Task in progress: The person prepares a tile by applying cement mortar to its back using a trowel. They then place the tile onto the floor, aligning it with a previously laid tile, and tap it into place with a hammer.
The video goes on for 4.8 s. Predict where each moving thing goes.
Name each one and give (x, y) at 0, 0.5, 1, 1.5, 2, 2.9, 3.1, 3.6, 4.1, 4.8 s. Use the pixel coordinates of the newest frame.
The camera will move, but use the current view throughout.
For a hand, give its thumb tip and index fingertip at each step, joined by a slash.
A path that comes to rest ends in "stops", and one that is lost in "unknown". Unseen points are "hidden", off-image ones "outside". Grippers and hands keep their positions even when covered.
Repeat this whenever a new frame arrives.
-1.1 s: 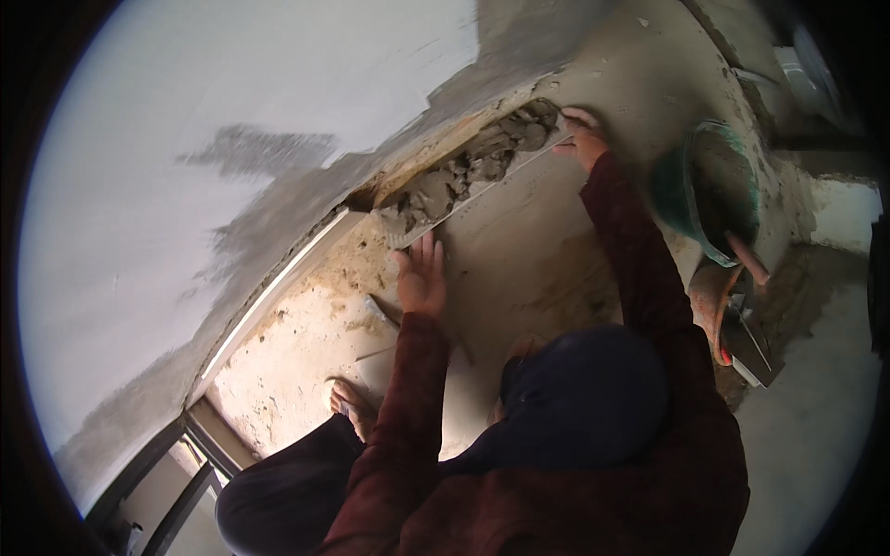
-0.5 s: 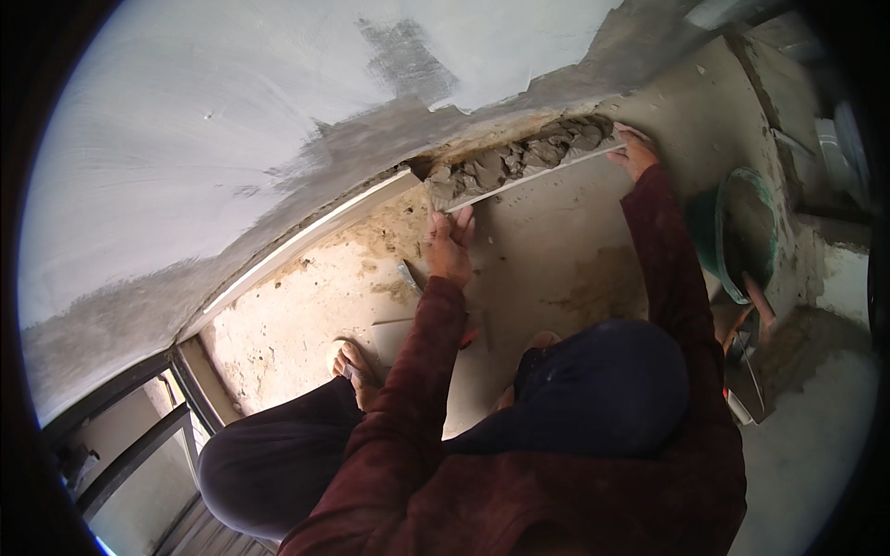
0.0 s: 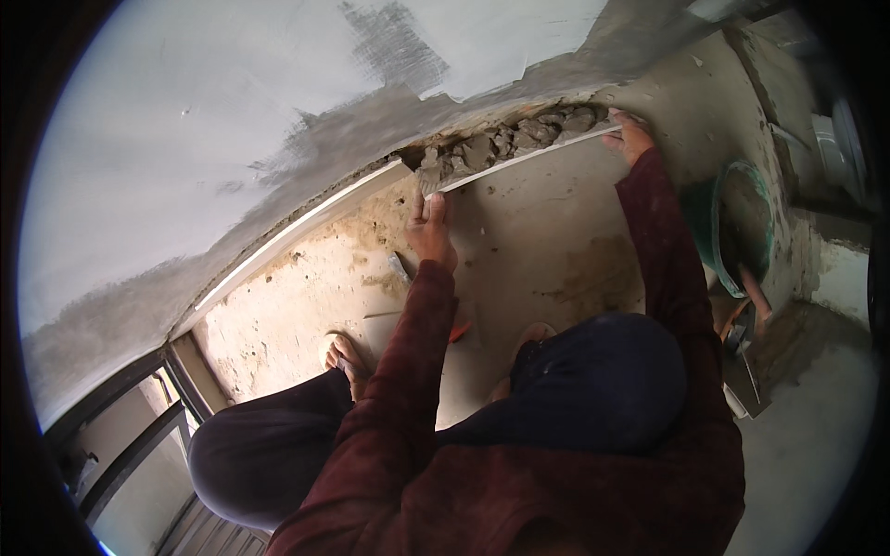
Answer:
long white skirting tile: (517, 150) (514, 136) (518, 133) (513, 129) (516, 127) (485, 120) stops
chisel with orange grip: (406, 275) (406, 275) (406, 275) (406, 275) (406, 275) (406, 275) (406, 275) (366, 303) (358, 310) (358, 310)
wooden-handled hammer: hidden hidden hidden hidden hidden hidden hidden (614, 403) (622, 405) (617, 302)
left hand: (435, 198)/(425, 186) (430, 177)/(430, 172) (443, 159)/(447, 157) (451, 146)/(431, 165) (451, 136)/(432, 159) (516, 204)/(514, 186) (409, 297)/(443, 250) (336, 298)/(340, 294) (472, 282)/(473, 274) (572, 285)/(592, 264)
right hand: (617, 110)/(609, 108) (617, 103)/(609, 104) (611, 105)/(609, 107) (605, 101)/(609, 104) (607, 101)/(613, 105) (568, 195)/(565, 183) (488, 301)/(485, 290) (613, 365)/(629, 361) (636, 384)/(635, 380) (669, 364)/(650, 309)

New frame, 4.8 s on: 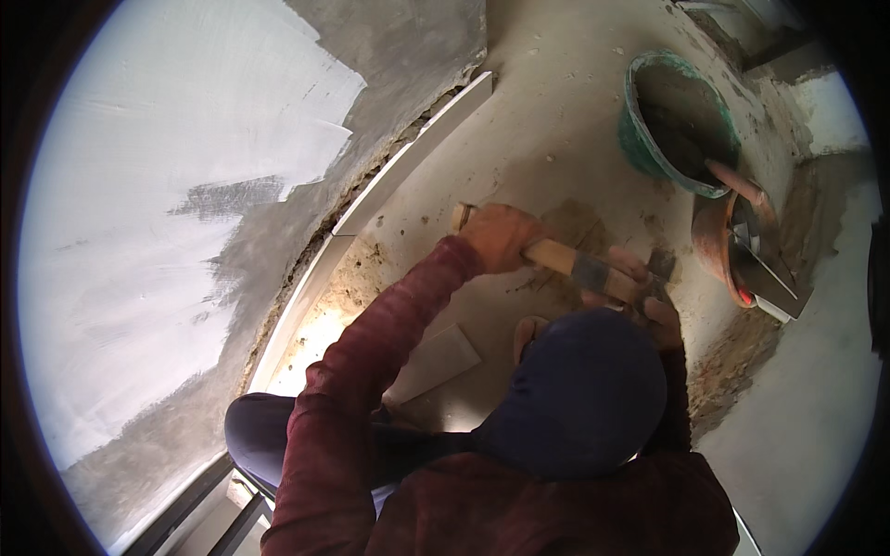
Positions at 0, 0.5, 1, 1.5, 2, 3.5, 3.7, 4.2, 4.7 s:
wooden-handled hammer: (570, 263) (551, 175) (548, 164) (525, 172) (520, 175) (514, 187) (511, 196) (550, 120) (552, 101)
left hand: (533, 265)/(544, 236) (385, 183)/(430, 170) (379, 186)/(425, 153) (372, 192)/(412, 155) (381, 185)/(421, 158) (365, 193)/(401, 169) (365, 195)/(398, 164) (370, 187)/(426, 145) (372, 192)/(423, 153)
right hand: (652, 304)/(618, 255) (604, 229)/(600, 212) (601, 216)/(596, 196) (588, 220)/(582, 198) (586, 223)/(579, 201) (576, 236)/(571, 215) (570, 246)/(565, 221) (587, 167)/(586, 147) (579, 153)/(586, 128)

